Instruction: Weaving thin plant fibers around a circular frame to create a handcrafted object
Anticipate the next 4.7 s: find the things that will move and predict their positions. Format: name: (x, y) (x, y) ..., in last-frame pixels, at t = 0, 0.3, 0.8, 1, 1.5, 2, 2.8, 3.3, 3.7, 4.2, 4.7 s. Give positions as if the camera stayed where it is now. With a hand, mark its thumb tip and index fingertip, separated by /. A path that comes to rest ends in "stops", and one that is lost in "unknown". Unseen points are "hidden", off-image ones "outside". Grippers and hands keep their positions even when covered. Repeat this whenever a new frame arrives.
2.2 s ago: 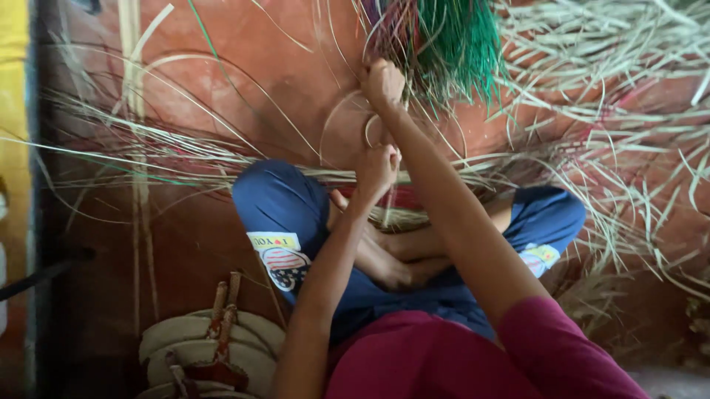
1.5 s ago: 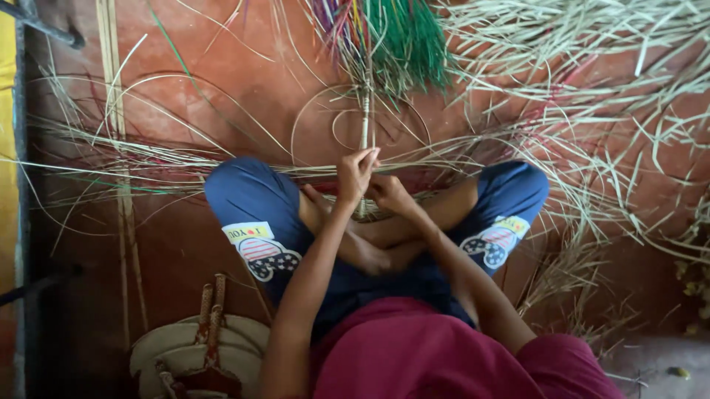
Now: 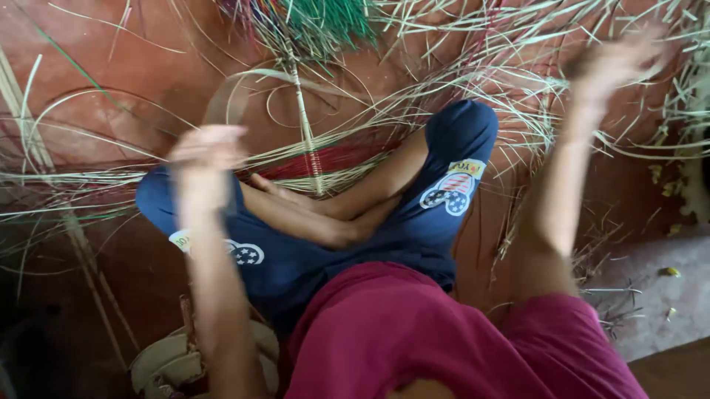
pale fiber strip: (355, 98) (337, 143) (316, 144) (310, 142) (316, 141) (318, 143) (173, 158) (294, 140) (289, 141) (308, 141) (316, 139)
left hand: (217, 143)/(231, 136) (339, 154)/(341, 156) (306, 149)/(310, 149) (305, 145)/(309, 143) (302, 139)/(305, 140) (302, 140)/(307, 138) outside (286, 135)/(288, 134) (264, 133)/(266, 134) (298, 135)/(301, 139) (297, 138)/(298, 139)
right hand: (626, 49)/(621, 57) (339, 148)/(337, 148) (330, 146)/(330, 139) (315, 143)/(314, 139) (322, 135)/(331, 135) (320, 137)/(326, 137) (317, 134)/(321, 136) (313, 135)/(314, 135) (316, 137)/(316, 133) (318, 135)/(315, 132) (320, 112)/(323, 108)

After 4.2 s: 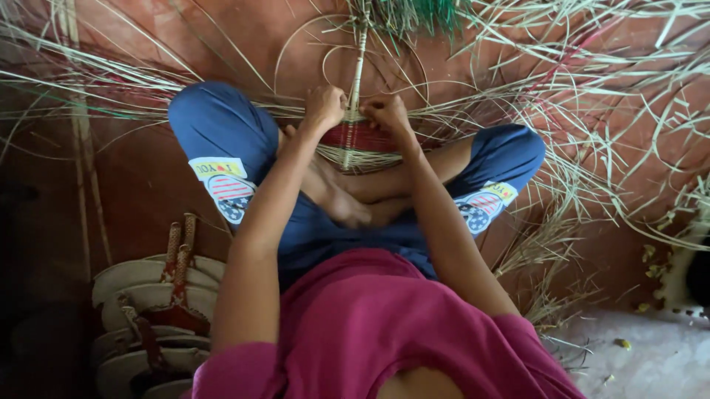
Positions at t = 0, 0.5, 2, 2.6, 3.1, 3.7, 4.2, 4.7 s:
pale fiber strip: hidden hidden hidden hidden hidden (423, 1) (393, 93) (439, 136)
left hand: (343, 102)/(345, 107) (342, 105)/(342, 106) (357, 88)/(360, 93) (357, 93)/(360, 102) (357, 91)/(360, 99) (360, 94)/(363, 101) (384, 89)/(387, 84) (403, 166)/(401, 166)
right hand: (363, 109)/(362, 105) (375, 87)/(380, 84) (417, 10)/(420, 17) (426, 18)/(420, 14) (419, 11)/(417, 12) (427, 15)/(425, 18) (397, 105)/(401, 117) (481, 124)/(475, 121)

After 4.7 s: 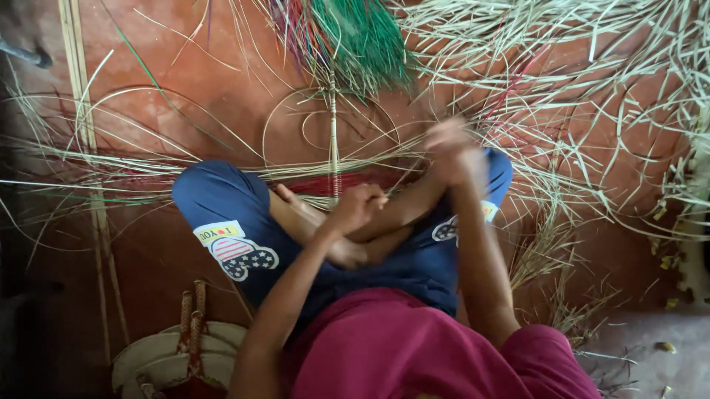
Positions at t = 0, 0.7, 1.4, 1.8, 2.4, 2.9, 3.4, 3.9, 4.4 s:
pale fiber strip: (408, 168) (372, 174) (372, 138) (327, 134) (343, 152) (340, 159) (341, 158) (347, 164) (347, 164)
left hand: (384, 200)/(383, 200) (376, 180)/(379, 186) (301, 165)/(305, 162) (152, 169)/(145, 164) (347, 166)/(349, 164) (329, 162)/(330, 164) (333, 159)/(334, 160) (338, 167)/(342, 167) (336, 161)/(340, 160)
right hand: (438, 152)/(433, 150) (379, 179)/(368, 170) (421, 133)/(417, 130) (561, 119)/(561, 115) (346, 152)/(335, 139) (345, 161)/(346, 156) (343, 156)/(344, 155) (356, 156)/(354, 156) (358, 156)/(354, 157)

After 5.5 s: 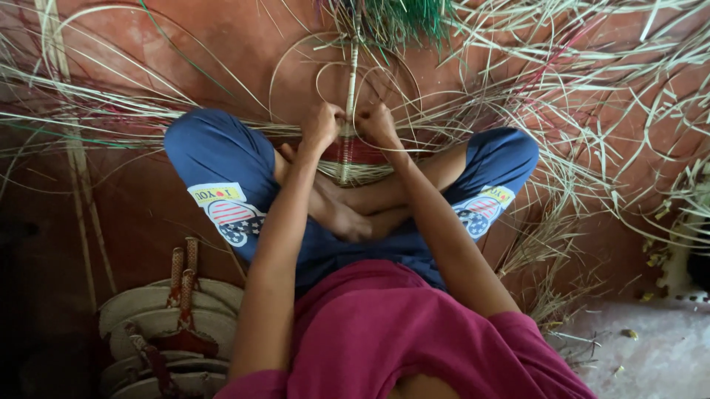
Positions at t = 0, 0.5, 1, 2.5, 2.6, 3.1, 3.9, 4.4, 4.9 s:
pale fiber strip: (349, 120) (239, 101) (330, 115) (338, 117) (341, 118) (348, 118) (409, 116) (350, 125) (346, 125)
left hand: (340, 120)/(345, 117) (98, 36)/(67, 45) (314, 88)/(315, 92) (326, 107)/(326, 104) (334, 114)/(333, 111) (334, 117)/(333, 119) (332, 112)/(334, 114) (337, 118)/(341, 118) (323, 121)/(322, 119)
right hand: (353, 118)/(353, 118) (352, 120)/(354, 122) (352, 120)/(350, 118) (353, 119)/(349, 115) (352, 119)/(348, 115) (351, 120)/(356, 116) (548, 96)/(548, 93) (353, 137)/(354, 116) (355, 135)/(357, 119)

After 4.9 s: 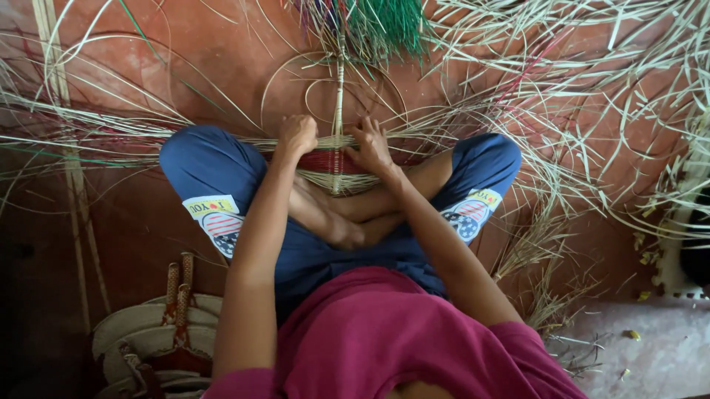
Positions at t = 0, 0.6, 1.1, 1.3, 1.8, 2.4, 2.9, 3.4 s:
short pale fiber strip: hidden (375, 6) outside (413, 9) (433, 66) hidden hidden hidden
thin pale fiber strip: hidden hidden hidden hidden hidden hidden (263, 7) (316, 76)
left hand: (315, 136)/(314, 135) (332, 112)/(334, 115) (347, 109)/(348, 104) (346, 120)/(350, 114) (345, 120)/(348, 115) (356, 126)/(356, 126) (347, 122)/(349, 119) (328, 108)/(336, 89)
right hand: (346, 148)/(347, 133) (375, 15)/(376, 5) (385, 53)/(384, 52) (415, 73)/(413, 75) (444, 86)/(434, 84) (319, 41)/(314, 33) (281, 30)/(282, 30) (342, 117)/(339, 113)

